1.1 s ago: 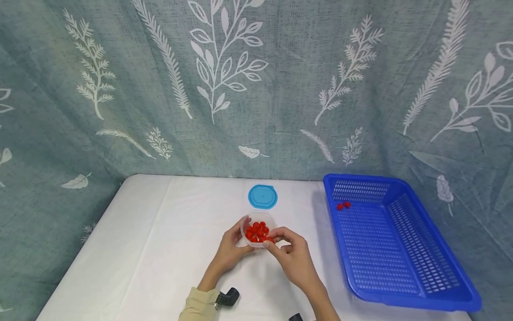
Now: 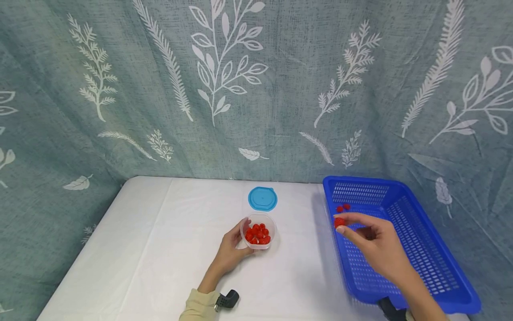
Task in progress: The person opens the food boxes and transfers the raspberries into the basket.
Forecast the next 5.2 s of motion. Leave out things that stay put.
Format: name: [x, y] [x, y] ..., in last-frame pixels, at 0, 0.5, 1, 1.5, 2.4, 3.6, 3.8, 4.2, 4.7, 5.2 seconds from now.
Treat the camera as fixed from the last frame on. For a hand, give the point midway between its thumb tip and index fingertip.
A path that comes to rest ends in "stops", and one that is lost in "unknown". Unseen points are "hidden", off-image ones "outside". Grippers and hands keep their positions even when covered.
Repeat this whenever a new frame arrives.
red raspberry: [339, 223] [359, 192] [361, 193] [359, 201] [356, 209] hidden hidden [355, 209] stops
right hand: [340, 220] [357, 190] [361, 192] [360, 203] [357, 209] [345, 195] [336, 205] [301, 237] [271, 240] [265, 229]

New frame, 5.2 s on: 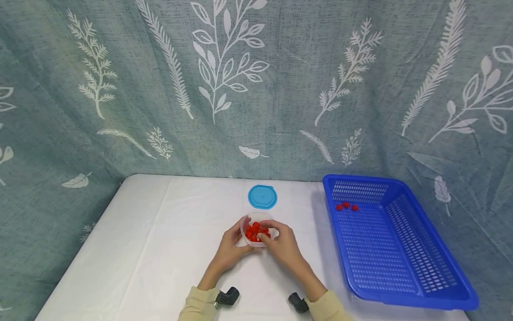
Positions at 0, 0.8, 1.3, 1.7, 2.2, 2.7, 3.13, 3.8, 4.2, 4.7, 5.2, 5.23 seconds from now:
red raspberry: hidden hidden hidden hidden hidden hidden hidden [266, 232] [277, 229] [317, 202] [350, 181] [351, 181]
right hand: [265, 227] [261, 228] [261, 232] [260, 232] [261, 229] [262, 227] [262, 227] [269, 230] [278, 227] [317, 202] [349, 180] [350, 180]

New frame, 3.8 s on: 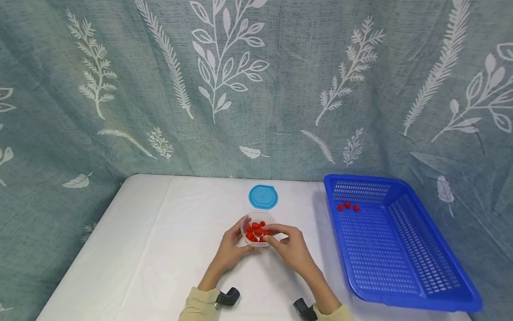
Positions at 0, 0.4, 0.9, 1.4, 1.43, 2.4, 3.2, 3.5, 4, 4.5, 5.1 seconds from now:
red raspberry: [266, 233] [277, 230] [317, 203] [351, 181] [352, 181] [366, 195] [365, 205] stops
right hand: [270, 231] [279, 227] [317, 202] [351, 180] [352, 180] [367, 195] [366, 205] [366, 206] [367, 198] [366, 171] [314, 196]

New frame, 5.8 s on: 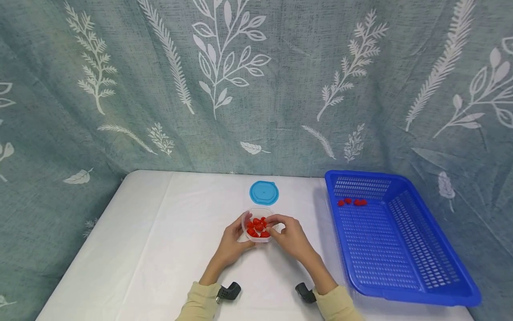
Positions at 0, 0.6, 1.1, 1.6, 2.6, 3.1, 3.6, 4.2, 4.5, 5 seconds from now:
red raspberry: hidden hidden hidden hidden hidden hidden [267, 227] [266, 226] [268, 227] [277, 230]

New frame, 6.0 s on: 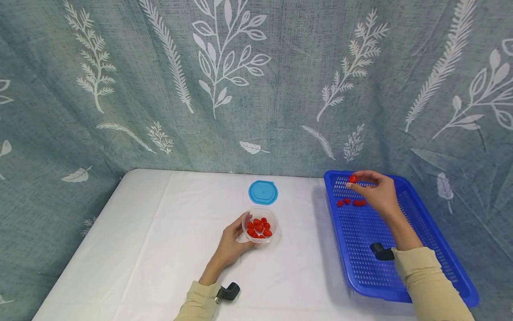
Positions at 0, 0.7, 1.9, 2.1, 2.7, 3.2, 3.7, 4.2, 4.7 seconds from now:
red raspberry: [353, 179] [350, 204] [349, 211] stops
right hand: [353, 179] [350, 204] [348, 191] [343, 183] [304, 193] [268, 224] [262, 230] stops

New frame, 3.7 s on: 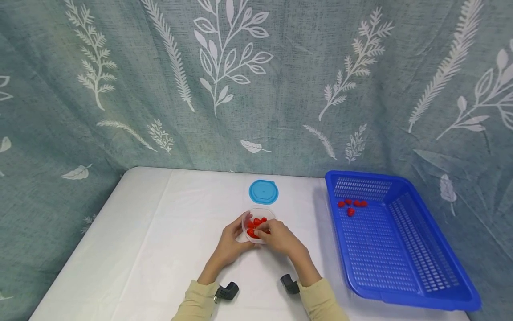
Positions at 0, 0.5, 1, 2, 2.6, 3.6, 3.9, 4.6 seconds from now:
red raspberry: hidden hidden hidden hidden hidden [338, 229] [366, 209] [367, 192]
right hand: [262, 230] [262, 232] [261, 233] [263, 228] [266, 228] [337, 224] [365, 205] [368, 193]

